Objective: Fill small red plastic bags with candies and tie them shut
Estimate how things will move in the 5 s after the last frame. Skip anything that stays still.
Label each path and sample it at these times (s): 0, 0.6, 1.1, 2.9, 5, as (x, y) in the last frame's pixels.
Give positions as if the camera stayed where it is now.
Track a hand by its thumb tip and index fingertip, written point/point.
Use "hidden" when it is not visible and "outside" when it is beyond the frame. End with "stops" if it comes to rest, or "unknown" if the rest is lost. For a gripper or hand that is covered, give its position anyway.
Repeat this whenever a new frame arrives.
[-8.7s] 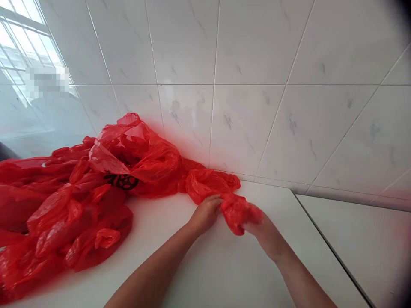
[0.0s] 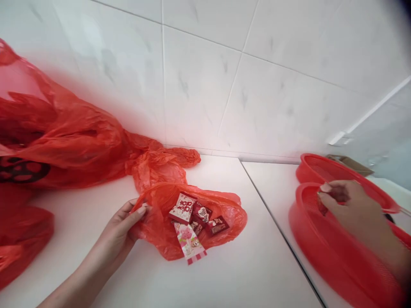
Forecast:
small red plastic bag: (189, 221) (185, 224) (193, 197) (182, 217) (169, 209)
white and red candy packet: (183, 207) (183, 207) (184, 190) hidden hidden
small red wrapped candy: (323, 202) (192, 224) hidden hidden hidden
left hand: (145, 209)/(144, 198) (135, 209)/(138, 202) (114, 171)/(107, 159) (174, 177)/(176, 182) (136, 202)/(161, 185)
right hand: (320, 196)/(323, 197) (226, 208)/(229, 188) unknown

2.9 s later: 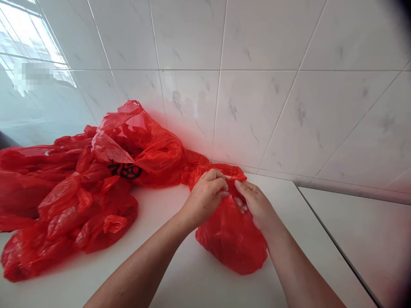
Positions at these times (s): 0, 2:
small red plastic bag: (231, 233) (223, 221)
left hand: (225, 191)/(227, 197) (198, 206)/(216, 197)

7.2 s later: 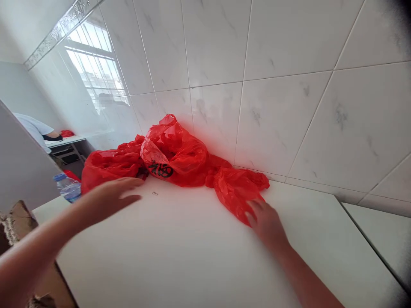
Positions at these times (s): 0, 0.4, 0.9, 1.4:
empty red plastic bag: (239, 195) (255, 215) (253, 223) (256, 231)
left hand: (141, 187)/(143, 181) (240, 212)/(238, 210) (230, 221)/(231, 217) (230, 220)/(231, 219)
right hand: (250, 212)/(247, 204) (256, 249)/(258, 249) (276, 259)/(271, 249) (293, 266)/(286, 244)

